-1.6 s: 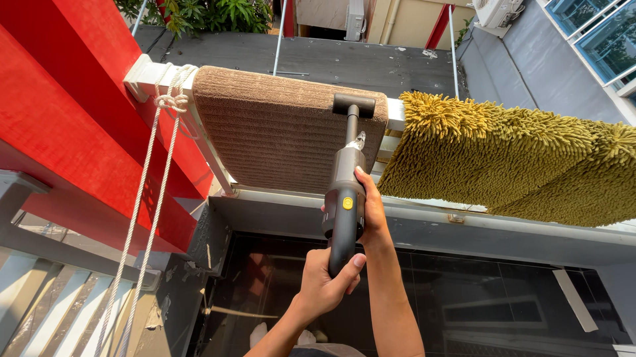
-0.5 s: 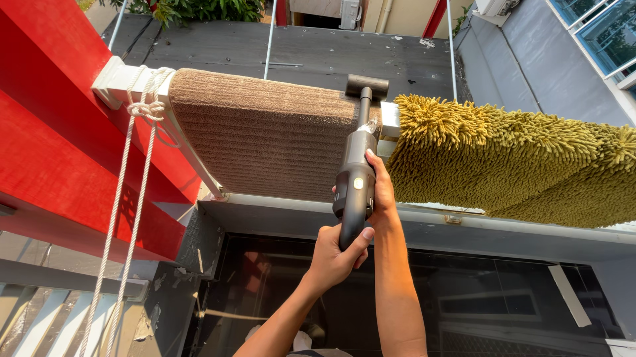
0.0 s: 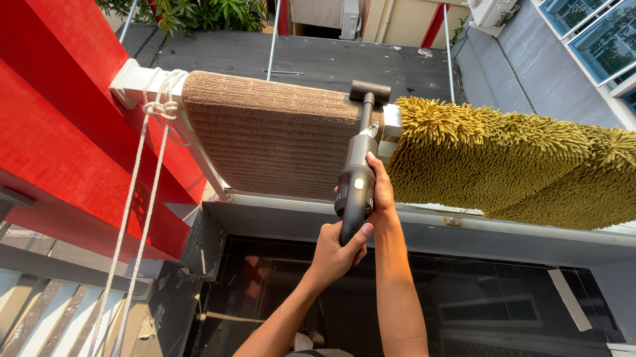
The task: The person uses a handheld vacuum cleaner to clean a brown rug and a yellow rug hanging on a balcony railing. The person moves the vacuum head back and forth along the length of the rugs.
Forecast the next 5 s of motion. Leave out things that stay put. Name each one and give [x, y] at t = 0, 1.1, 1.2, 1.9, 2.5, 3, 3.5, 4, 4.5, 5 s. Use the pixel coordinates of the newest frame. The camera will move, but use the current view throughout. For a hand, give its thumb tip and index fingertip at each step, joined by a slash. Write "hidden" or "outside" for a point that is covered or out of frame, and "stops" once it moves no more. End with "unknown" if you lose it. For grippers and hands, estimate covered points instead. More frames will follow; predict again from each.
black handheld vacuum cleaner: [359, 164] [333, 189] [328, 186] [324, 151] [319, 145] [311, 172] [287, 188] [266, 175] [270, 150] [273, 140]
left hand: [368, 226]/[359, 248] [341, 275]/[328, 297] [337, 267]/[327, 289] [326, 213]/[319, 235] [317, 201]/[309, 227] [310, 243]/[303, 265] [283, 271]/[275, 293] [265, 253]/[259, 275] [269, 214]/[264, 239] [269, 198]/[264, 224]
right hand: [370, 153]/[349, 166] [347, 178]/[321, 196] [343, 176]/[320, 192] [335, 142]/[317, 157] [332, 138]/[315, 153] [324, 165]/[305, 179] [301, 180]/[278, 197] [280, 166]/[265, 183] [282, 142]/[270, 158] [285, 134]/[272, 150]

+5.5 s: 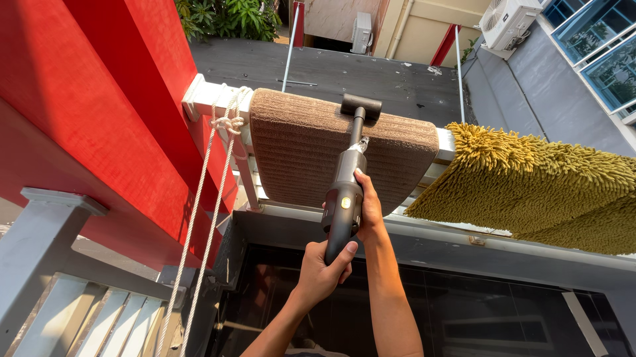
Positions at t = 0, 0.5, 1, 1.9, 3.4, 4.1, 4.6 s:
black handheld vacuum cleaner: [347, 178] [333, 200] [320, 190] [321, 159] [289, 202] [290, 180] [292, 163]
left hand: [352, 245]/[344, 270] [337, 279]/[329, 303] [327, 267]/[321, 291] [322, 220]/[314, 247] [295, 288]/[289, 311] [293, 252]/[288, 275] [294, 230]/[289, 251]
right hand: [358, 172]/[335, 185] [346, 192]/[320, 207] [332, 183]/[309, 198] [331, 154]/[314, 169] [302, 193]/[279, 208] [301, 172]/[285, 187] [302, 157]/[287, 172]

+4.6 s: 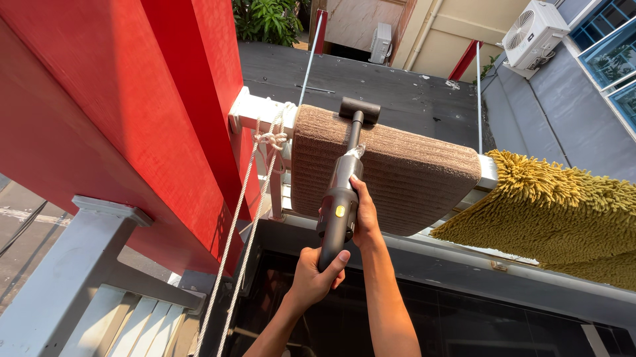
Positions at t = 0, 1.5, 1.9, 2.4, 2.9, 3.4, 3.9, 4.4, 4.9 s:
black handheld vacuum cleaner: [344, 182] [292, 224] [281, 211] [287, 183] [289, 171] [289, 196] [289, 224] [313, 226] [342, 208]
left hand: [345, 254]/[336, 275] [295, 321]/[289, 342] [278, 297]/[272, 322] [280, 255]/[275, 283] [286, 236]/[277, 265] [284, 273]/[280, 301] [290, 312]/[286, 340] [312, 326]/[307, 350] [341, 289]/[332, 316]
right hand: [354, 177]/[332, 189] [308, 214]/[289, 226] [296, 201]/[282, 209] [301, 175]/[290, 185] [302, 164]/[291, 173] [303, 188]/[290, 196] [302, 213]/[287, 221] [328, 217]/[309, 225] [353, 201]/[335, 209]

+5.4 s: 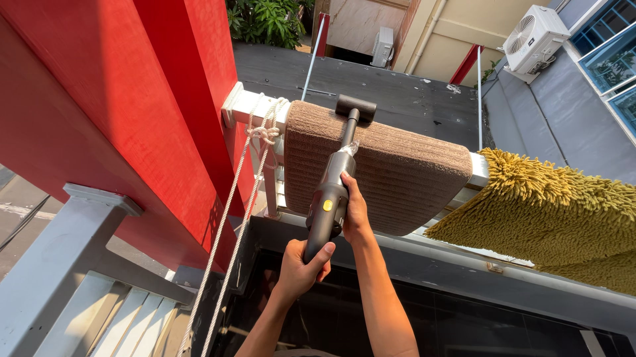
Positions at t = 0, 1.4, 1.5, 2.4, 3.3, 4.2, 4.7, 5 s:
black handheld vacuum cleaner: [335, 179] [354, 224] [356, 227] [382, 221] [389, 190] [397, 231] [428, 246] [431, 236]
left hand: [330, 246]/[321, 271] [359, 307]/[350, 329] [361, 311]/[350, 333] [382, 299]/[370, 324] [391, 254]/[377, 281] [406, 316]/[392, 339] [436, 336]/outside [442, 322]/[424, 347]
right hand: [346, 174]/[330, 183] [366, 215]/[345, 222] [367, 218]/[344, 226] [392, 212]/[371, 217] [398, 185]/[378, 193] [408, 224]/[381, 228] [439, 238]/[404, 243] [441, 230]/[411, 232]

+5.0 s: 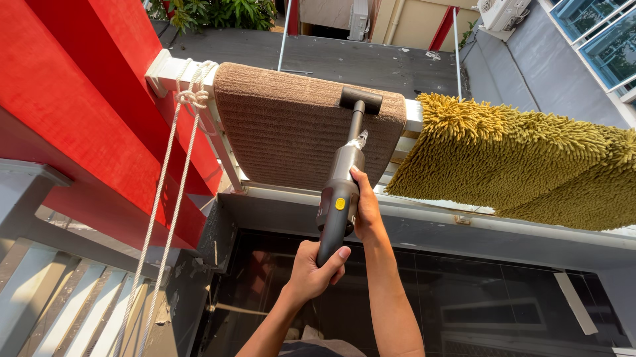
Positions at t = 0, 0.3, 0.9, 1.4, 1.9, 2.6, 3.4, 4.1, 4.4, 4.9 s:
black handheld vacuum cleaner: [344, 176] [345, 165] [351, 142] [349, 145] [350, 165] [371, 196] [383, 165] [383, 152] [382, 163] [383, 185]
left hand: [347, 250]/[334, 276] [344, 231]/[334, 257] [355, 201]/[345, 227] [350, 204]/[341, 226] [354, 232]/[342, 254] [383, 277]/[368, 303] [391, 227]/[378, 250] [390, 208]/[378, 234] [389, 225]/[376, 247] [391, 257]/[376, 278]
right hand: [356, 169]/[338, 179] [357, 158]/[341, 169] [362, 137]/[348, 149] [360, 139]/[339, 154] [361, 157]/[339, 171] [382, 186]/[354, 201] [394, 158]/[376, 168] [393, 145]/[372, 158] [392, 155]/[371, 168] [396, 176]/[370, 188]

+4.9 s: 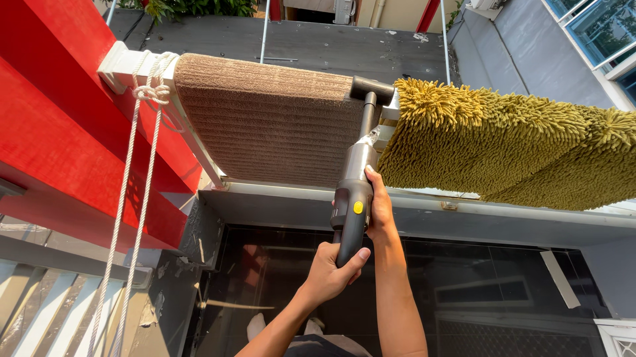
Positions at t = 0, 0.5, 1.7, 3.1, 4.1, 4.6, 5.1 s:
black handheld vacuum cleaner: [357, 177] [357, 199] [355, 199] [367, 208] [360, 210] [355, 222] [351, 230]
left hand: [366, 252]/[351, 274] [356, 282]/[342, 306] [345, 231]/[338, 201] [374, 216]/[366, 203] [365, 226]/[358, 216] [362, 236]/[354, 227] [358, 244]/[349, 234]
right hand: [370, 166]/[345, 179] [370, 190]/[344, 202] [355, 236]/[363, 223] [366, 247]/[355, 256] [359, 255]/[350, 265] [356, 261]/[348, 273] [352, 267]/[345, 278]

